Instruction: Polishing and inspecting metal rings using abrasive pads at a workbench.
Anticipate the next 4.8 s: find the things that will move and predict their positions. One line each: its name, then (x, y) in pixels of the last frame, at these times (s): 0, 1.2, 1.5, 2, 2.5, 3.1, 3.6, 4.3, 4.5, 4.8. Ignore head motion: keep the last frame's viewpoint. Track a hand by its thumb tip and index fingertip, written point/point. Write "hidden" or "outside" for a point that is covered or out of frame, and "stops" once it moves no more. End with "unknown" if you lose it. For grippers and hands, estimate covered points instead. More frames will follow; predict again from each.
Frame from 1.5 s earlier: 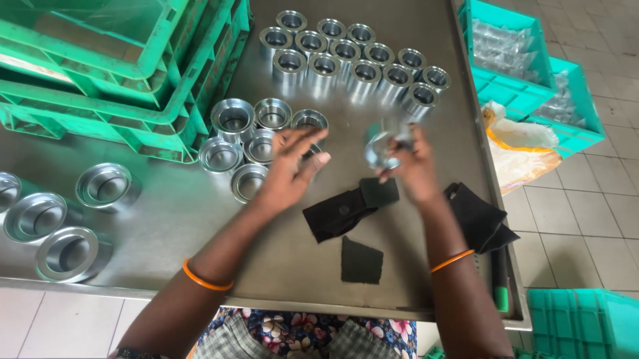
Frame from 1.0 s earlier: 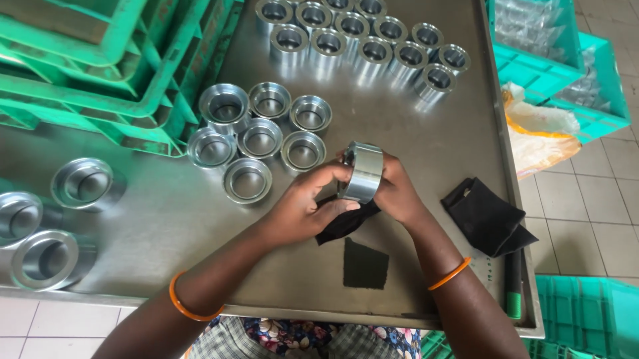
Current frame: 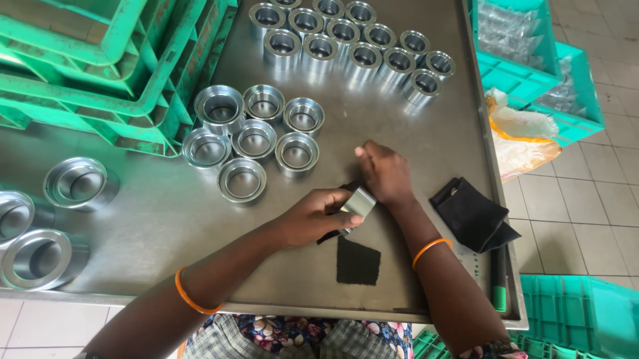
shiny steel ring: (357, 205) (357, 214) (355, 205) (350, 187) (344, 163) (354, 172) (355, 172) (356, 169) (344, 167) (318, 158)
left hand: (359, 220)/(364, 211) (358, 226)/(366, 206) (354, 226)/(365, 205) (353, 231)/(358, 209) (352, 203)/(344, 167) (354, 207)/(353, 184) (355, 205)/(351, 181) (353, 201)/(354, 183) (335, 175)/(343, 166) (288, 135)/(311, 146)
right hand: (359, 151)/(368, 157) (317, 183)/(306, 161) (303, 205)/(295, 166) (293, 207)/(280, 172) (374, 144)/(379, 119) (368, 165)/(354, 137) (342, 176)/(334, 159) (348, 174)/(350, 138) (349, 167)/(351, 132) (342, 165)/(340, 132)

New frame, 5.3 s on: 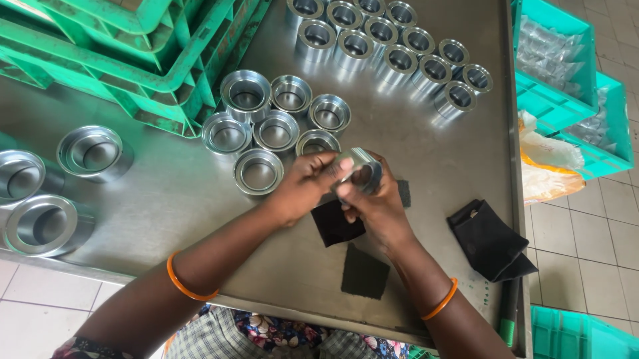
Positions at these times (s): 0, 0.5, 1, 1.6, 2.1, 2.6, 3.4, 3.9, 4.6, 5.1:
shiny steel ring: (358, 173) (327, 157) (323, 182) (311, 161) (308, 128) (301, 125) stops
shiny steel ring: (455, 101) (455, 101) (455, 101) (455, 101) (453, 114) (371, 176) (376, 178) (375, 179) (366, 175) (361, 182)
left hand: (346, 162)/(355, 172) (295, 125)/(346, 142) (320, 143)/(347, 144) (332, 181)/(318, 98) (333, 160)/(337, 128) (363, 177)/(364, 175) (370, 214)/(373, 196) (369, 215)/(373, 189) (367, 214)/(367, 188) (373, 228)/(359, 182)
right hand: (342, 186)/(352, 155) (323, 207)/(324, 180) (300, 224)/(307, 182) (377, 172)/(378, 150) (435, 127)/(452, 114) (380, 177)/(377, 145) (376, 182)/(366, 153) (373, 179)/(369, 148) (376, 180)/(368, 149) (355, 189)/(345, 184)

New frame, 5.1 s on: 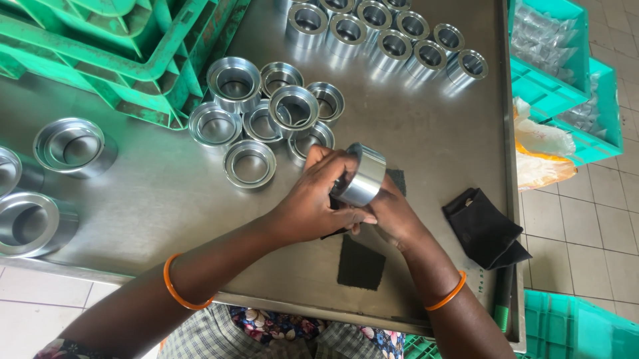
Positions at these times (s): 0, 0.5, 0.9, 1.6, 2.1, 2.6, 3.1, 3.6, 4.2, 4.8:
shiny steel ring: (361, 176) (355, 192) (362, 201) (373, 209) (369, 211) (367, 212) (368, 216) (368, 214) (363, 211) (364, 187)
dark green abrasive pad: (395, 182) (395, 182) (386, 191) (379, 193) (375, 190) (371, 186) (373, 190) hidden hidden hidden
left hand: (371, 222)/(358, 175) (360, 218)/(369, 172) (360, 224)/(368, 193) (373, 231)/(369, 219) (367, 233)/(374, 210) (362, 237)/(372, 208) (364, 239)/(377, 209) (361, 238)/(377, 206) (358, 234)/(371, 211) (359, 233)/(367, 213)
right hand: (352, 183)/(341, 177) (407, 167)/(392, 155) (378, 152)/(378, 152) (372, 155)/(356, 124) (362, 156)/(342, 138) (364, 156)/(337, 147) (364, 156)/(346, 132) (375, 158)/(355, 136) (351, 166)/(332, 143) (313, 201)/(303, 169)

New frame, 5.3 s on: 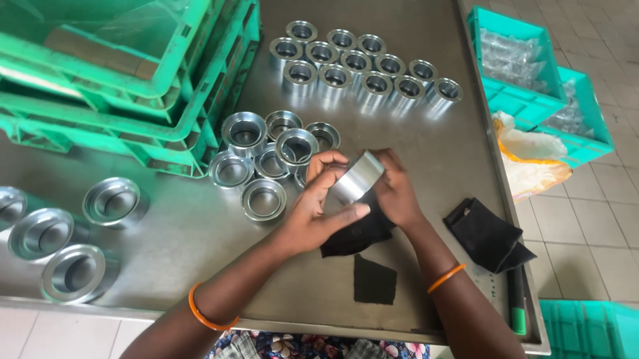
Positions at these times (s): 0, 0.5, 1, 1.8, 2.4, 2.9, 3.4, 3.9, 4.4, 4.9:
shiny steel ring: (357, 177) (365, 172) (365, 178) (365, 178) (329, 171) (347, 178) (318, 173) (310, 191) (282, 171) (280, 151)
left hand: (364, 215)/(360, 177) (358, 198)/(362, 183) (365, 211)/(365, 190) (365, 211)/(362, 190) (302, 151)/(321, 161) (329, 163)/(345, 167) (290, 144)/(336, 147) (310, 164)/(326, 137) (314, 182)/(307, 143) (323, 159)/(310, 136)
right hand: (367, 176)/(362, 156) (360, 178)/(355, 157) (368, 180)/(358, 156) (363, 180)/(357, 157) (349, 179)/(347, 147) (336, 194)/(343, 166) (331, 209)/(325, 184) (301, 246)/(297, 202) (346, 183)/(341, 168) (346, 186)/(343, 173)

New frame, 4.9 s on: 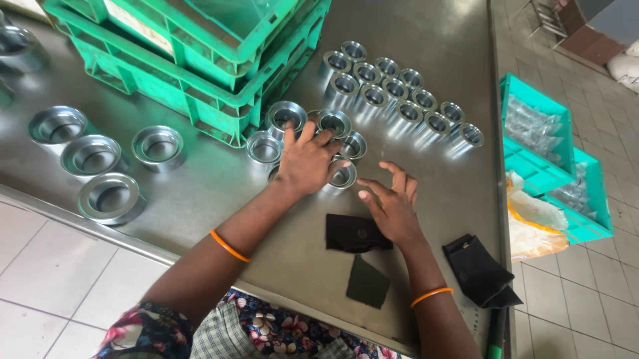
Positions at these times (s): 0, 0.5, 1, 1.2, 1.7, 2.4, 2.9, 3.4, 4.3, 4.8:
shiny steel ring: (341, 90) (341, 90) (341, 90) (341, 90) (341, 90) (399, 138) (393, 147) (386, 182) (394, 169) (392, 169)
shiny steel ring: (371, 101) (371, 101) (371, 101) (371, 101) (382, 103) (406, 132) (426, 157) (421, 153) stops
shiny steel ring: (406, 117) (406, 117) (406, 117) (406, 117) (406, 117) (439, 123) (433, 133) stops
shiny steel ring: (433, 128) (433, 128) (433, 128) (433, 128) (433, 128) (455, 146) (454, 155) stops
shiny steel ring: (393, 92) (393, 92) (393, 92) hidden hidden hidden (409, 128) stops
shiny steel ring: (422, 102) (422, 102) (422, 102) (422, 102) (422, 102) (405, 95) (401, 104) stops
shiny steel ring: (385, 69) (385, 69) (385, 69) (385, 69) (387, 67) (386, 115) (379, 121) stops
left hand: (347, 166)/(339, 145) (337, 164)/(331, 130) (341, 171)/(344, 130) (348, 177)/(348, 141) (354, 169)/(348, 144) (354, 172)/(351, 150) (369, 199)/(372, 180) (361, 167)/(363, 172) (378, 208)/(381, 194) (379, 211)/(380, 190)
right hand: (362, 195)/(361, 184) (374, 197)/(374, 185) (382, 151)/(385, 141) (367, 94)/(380, 79) (360, 95)/(379, 69) (395, 118)/(404, 109) (388, 164)/(392, 147) (386, 188)/(388, 159) (392, 182)/(387, 157) (379, 185)/(385, 158)

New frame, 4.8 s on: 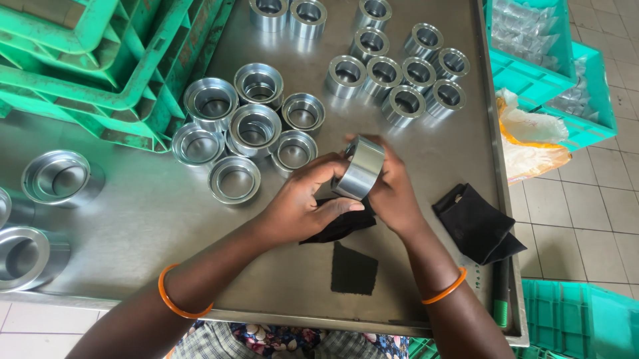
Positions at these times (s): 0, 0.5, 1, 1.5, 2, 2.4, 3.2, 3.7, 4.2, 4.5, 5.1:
shiny steel ring: (359, 169) (353, 165) (356, 167) (323, 154) (342, 167) (325, 150) (299, 189) (209, 143) (200, 143) hidden hidden
left hand: (358, 207)/(355, 181) (352, 200)/(352, 181) (356, 201)/(352, 174) (294, 133)/(319, 139) (328, 155)/(343, 163) (288, 122)/(327, 137) (308, 157)/(314, 129) (245, 153)/(197, 74) (252, 152)/(243, 103) (253, 154)/(241, 121) (249, 156)/(240, 120)
right hand: (355, 166)/(356, 132) (358, 164)/(351, 134) (353, 165)/(358, 132) (333, 178)/(341, 129) (349, 160)/(340, 148) (337, 180)/(349, 126) (288, 252)/(274, 207) (389, 133)/(420, 101) (383, 135)/(408, 100) (388, 135)/(403, 111) (386, 128)/(397, 114)

